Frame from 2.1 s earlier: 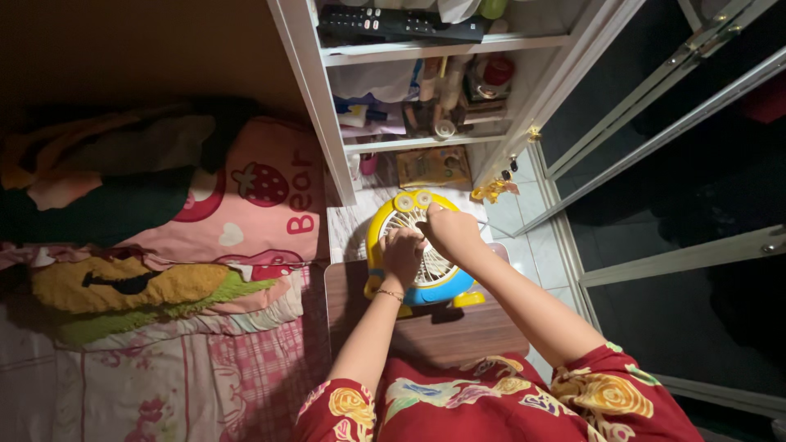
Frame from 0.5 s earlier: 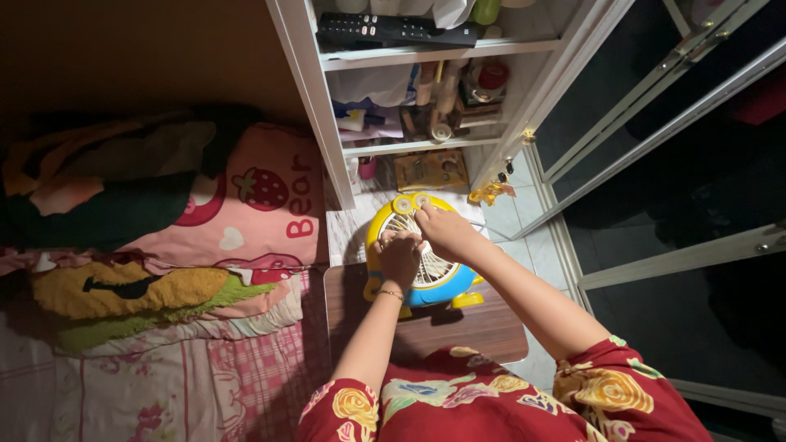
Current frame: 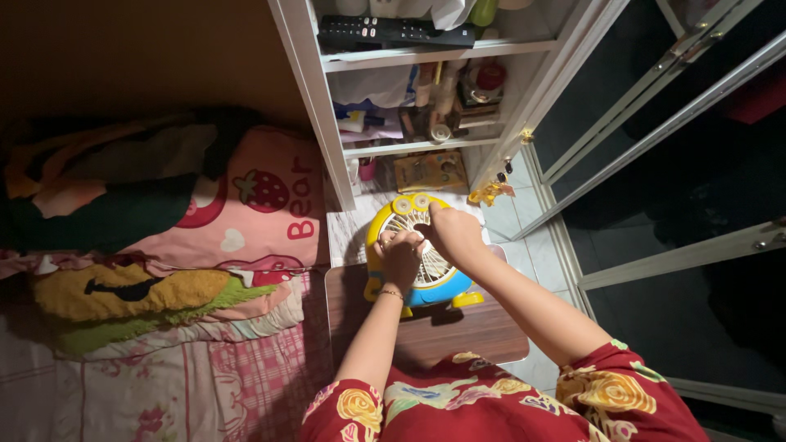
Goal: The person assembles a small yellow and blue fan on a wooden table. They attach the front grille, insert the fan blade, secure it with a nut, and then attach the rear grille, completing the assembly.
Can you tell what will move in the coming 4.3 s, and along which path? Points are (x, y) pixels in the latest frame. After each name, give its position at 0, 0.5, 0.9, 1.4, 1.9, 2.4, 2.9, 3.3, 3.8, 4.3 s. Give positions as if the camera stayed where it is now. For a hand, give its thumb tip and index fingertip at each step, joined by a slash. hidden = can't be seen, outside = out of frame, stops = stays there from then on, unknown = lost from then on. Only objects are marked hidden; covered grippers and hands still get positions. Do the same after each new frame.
left hand: (425, 244)/(419, 243) (424, 247)/(420, 244) (428, 242)/(423, 244) (422, 248)/(423, 240) (427, 239)/(425, 238) (429, 249)/(423, 231) (425, 239)/(422, 237) (429, 228)/(430, 214) (434, 231)/(421, 223) (435, 228)/(435, 214)
right hand: (419, 229)/(439, 220) (427, 229)/(429, 219) (426, 233)/(426, 225) (428, 226)/(426, 219) (429, 229)/(420, 212) (429, 224)/(430, 217) (427, 219)/(429, 209) (434, 222)/(430, 214) (425, 243)/(427, 234) (424, 243)/(426, 237)

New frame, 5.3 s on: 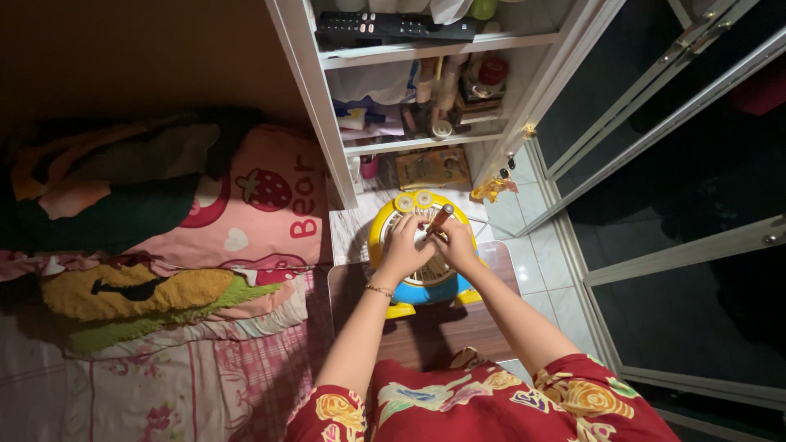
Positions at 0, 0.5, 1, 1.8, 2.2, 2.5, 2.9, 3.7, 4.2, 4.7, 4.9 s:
brown-handled screwdriver: (435, 226) (448, 215) (434, 228) (431, 226) (428, 222) (422, 222) (425, 221) (427, 218) (426, 219) stops
left hand: (431, 242)/(426, 225) (421, 245)/(422, 241) (420, 246)/(420, 239) (433, 236)/(429, 220) (427, 231)/(421, 221) (424, 229)/(421, 213) (426, 231)/(421, 224) stops
right hand: (432, 238)/(430, 227) (439, 229)/(439, 224) (432, 238)/(429, 231) (434, 241)/(429, 230) (422, 225)/(436, 213) (420, 225)/(425, 212) (427, 227)/(428, 206) (420, 222)/(426, 209) (420, 224)/(423, 208) (421, 217)/(432, 208) (423, 220)/(430, 211)

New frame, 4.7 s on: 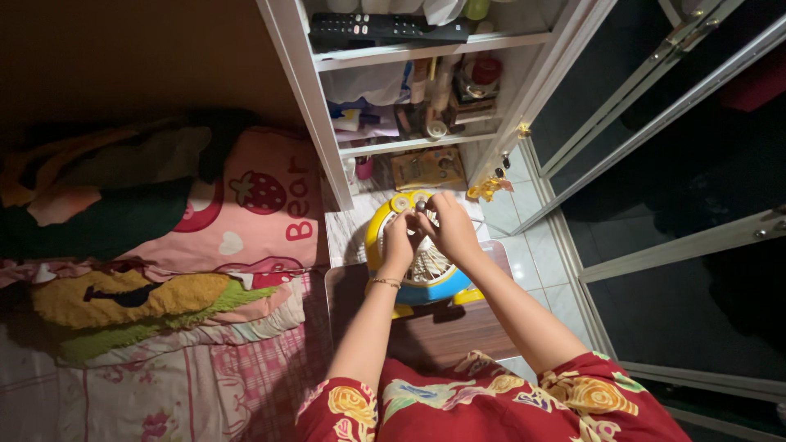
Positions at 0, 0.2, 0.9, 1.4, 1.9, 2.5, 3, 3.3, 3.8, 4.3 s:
brown-handled screwdriver: (420, 215) (419, 216) (426, 219) (429, 217) (429, 222) (450, 212) (465, 219) (475, 220) (485, 224) (484, 226)
left hand: (421, 227)/(421, 221) (423, 228)/(423, 221) (426, 229)/(424, 220) (428, 246)/(421, 229) (419, 243)/(418, 240) (405, 223)/(407, 215) (408, 186)/(410, 180) (421, 139)/(423, 135) (436, 133)/(439, 127) (421, 206)/(415, 188)
right hand: (420, 217)/(430, 208) (422, 220)/(429, 212) (425, 224)/(420, 206) (425, 221)/(428, 201) (427, 227)/(423, 214) (454, 200)/(459, 197) (471, 208)/(472, 213) (484, 210)/(482, 218) (498, 209)/(501, 221) (490, 224)/(491, 231)

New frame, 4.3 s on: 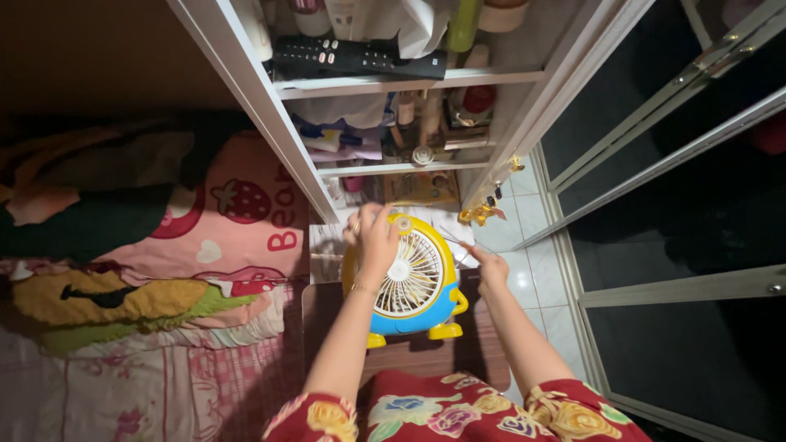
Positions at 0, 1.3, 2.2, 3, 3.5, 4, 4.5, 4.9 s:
brown-handled screwdriver: (468, 248) (431, 262) hidden hidden (423, 254) (422, 269) (420, 256) (428, 263)
small round white cap nut: (399, 270) hidden (411, 215) (393, 157) stops
left hand: (398, 228)/(392, 210) (394, 278)/(389, 270) (411, 230)/(406, 204) (373, 266)/(365, 248) (397, 292)/(375, 257) (397, 293)/(372, 254) (387, 275)/(368, 247) (356, 257)/(348, 243)
right hand: (474, 246)/(475, 253) (431, 269)/(432, 261) (421, 217)/(418, 215) (413, 179)/(413, 174) (420, 263)/(421, 254) (419, 284)/(419, 264) (415, 280)/(416, 263) (424, 277)/(424, 264)

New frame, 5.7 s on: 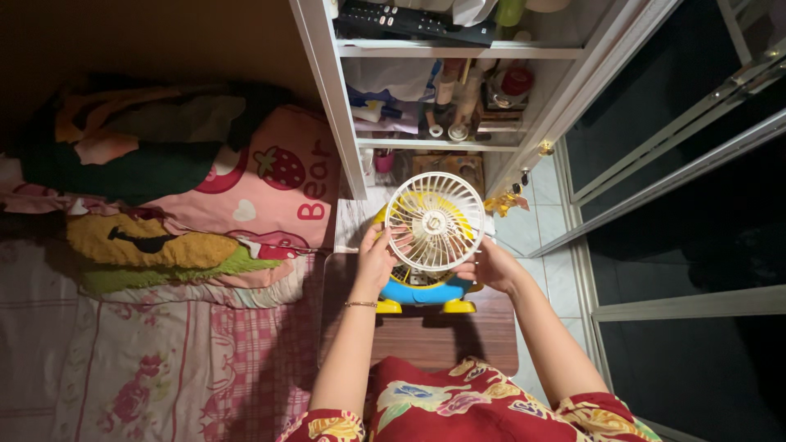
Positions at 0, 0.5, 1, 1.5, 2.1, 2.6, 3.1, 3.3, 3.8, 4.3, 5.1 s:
round white fan grille: (435, 222) (429, 221) (357, 184) (373, 192) stops
brown-handled screwdriver: (459, 241) (460, 240) (449, 249) (457, 255) (470, 262) (485, 243) (484, 240) (484, 239) (483, 236) (448, 239) (438, 236)
left hand: (386, 230)/(391, 227) (395, 241)/(395, 229) (330, 212)/(328, 198) (348, 193)/(352, 184) (353, 191)/(352, 180) (366, 207)/(350, 183) (423, 254)/(422, 236) (430, 260)/(430, 242) (418, 255)/(427, 238) (409, 263)/(421, 238) (414, 247)/(424, 235)
right hand: (477, 232)/(456, 245) (464, 239)/(459, 242) (457, 245)/(451, 248) (461, 258)/(458, 261) (478, 257)/(474, 260) (478, 242)/(480, 243) (459, 241)/(463, 234) (470, 232)/(472, 229) (479, 241)/(484, 234) (440, 243)/(445, 233) (433, 238)/(441, 232)

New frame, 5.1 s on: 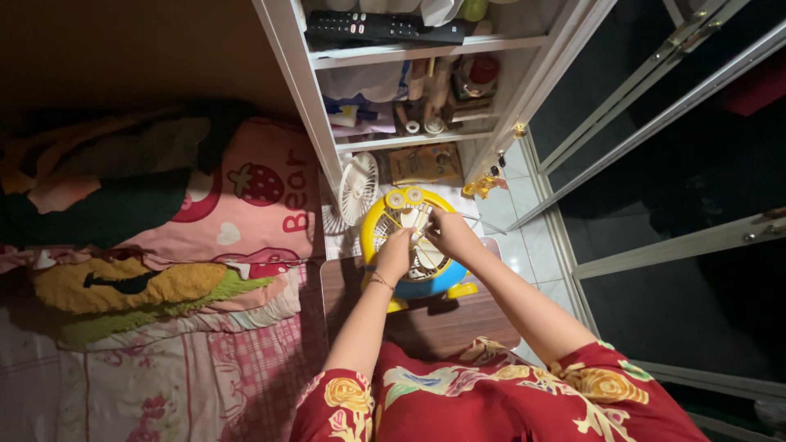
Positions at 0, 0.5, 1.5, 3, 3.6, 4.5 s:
brown-handled screwdriver: (430, 227) (425, 220) (414, 227) (413, 223) (425, 222) (432, 215)
left hand: (407, 242)/(415, 229) (411, 238)/(415, 231) (408, 247)/(412, 231) (407, 246)/(410, 222) (408, 245)/(401, 213) (429, 225)/(427, 214)
right hand: (425, 230)/(432, 223) (424, 225)/(430, 216) (414, 227)/(417, 216) (416, 225)/(418, 202) (428, 223)/(428, 212) (423, 219)/(436, 210)

